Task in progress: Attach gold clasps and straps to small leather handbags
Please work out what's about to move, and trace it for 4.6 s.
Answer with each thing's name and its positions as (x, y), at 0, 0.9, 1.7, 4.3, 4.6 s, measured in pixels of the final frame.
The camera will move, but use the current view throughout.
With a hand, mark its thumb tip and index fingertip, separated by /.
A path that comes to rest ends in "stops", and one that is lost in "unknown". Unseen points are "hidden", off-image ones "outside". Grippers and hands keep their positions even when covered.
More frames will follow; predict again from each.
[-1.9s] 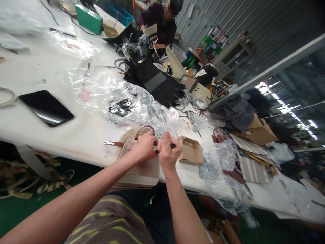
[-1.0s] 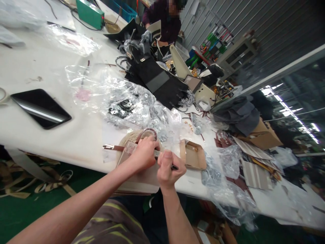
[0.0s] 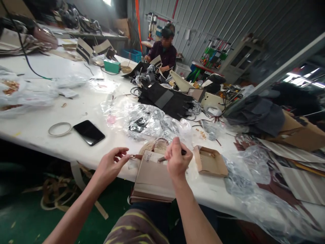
dark metal hand tool: (172, 156) (160, 151) (161, 152) (156, 151) (159, 148)
left hand: (131, 152)/(129, 150) (144, 156)/(142, 157) (144, 157)/(143, 156) (143, 154)/(144, 153) (144, 154)/(143, 154)
right hand: (176, 137)/(173, 154) (159, 133)/(158, 149) (166, 133)/(162, 150) (152, 135)/(150, 150) (164, 127)/(164, 142)

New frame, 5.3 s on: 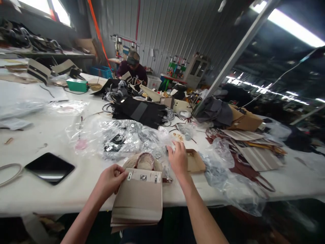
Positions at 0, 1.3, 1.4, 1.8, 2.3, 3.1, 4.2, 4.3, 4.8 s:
dark metal hand tool: (168, 150) (171, 159) stops
long beige tape strip: (34, 227) (34, 227) (34, 227) (34, 227) outside outside (131, 188) (132, 188) (138, 171)
left hand: (130, 171)/(124, 175) (83, 239)/outside outside outside (12, 235)/(20, 223) (33, 229)/(35, 229) (137, 188)/(131, 204) (138, 187)/(131, 204) (140, 172)/(130, 186)
right hand: (169, 148)/(171, 144) (163, 174)/(166, 165) (163, 176)/(166, 166) (150, 190)/(153, 176) (141, 190)/(142, 180) (158, 179)/(161, 166) (139, 184)/(139, 180) (141, 181)/(141, 184) (148, 168)/(146, 170)

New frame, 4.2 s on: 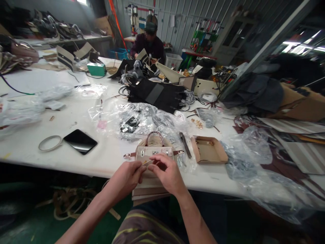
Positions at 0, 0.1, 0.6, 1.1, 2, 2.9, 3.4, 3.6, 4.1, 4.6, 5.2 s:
long beige tape strip: (142, 167) (143, 167) (149, 153) (151, 152) (148, 153) (136, 153) (117, 173) (108, 181) (136, 168) (136, 178) (138, 164)
left hand: (147, 167)/(141, 180) (148, 167)/(142, 180) (151, 153)/(141, 165) (148, 153)/(140, 160) (147, 157)/(141, 162) (146, 151)/(137, 162) unknown
right hand: (149, 164)/(149, 161) (152, 161)/(151, 164) (159, 151)/(158, 152) (159, 151)/(161, 144) (154, 153)/(151, 154) (155, 154)/(153, 160) (149, 163)/(149, 152) (149, 167)/(150, 156) (146, 167)/(148, 155) (143, 173)/(143, 180) (145, 156)/(144, 161)

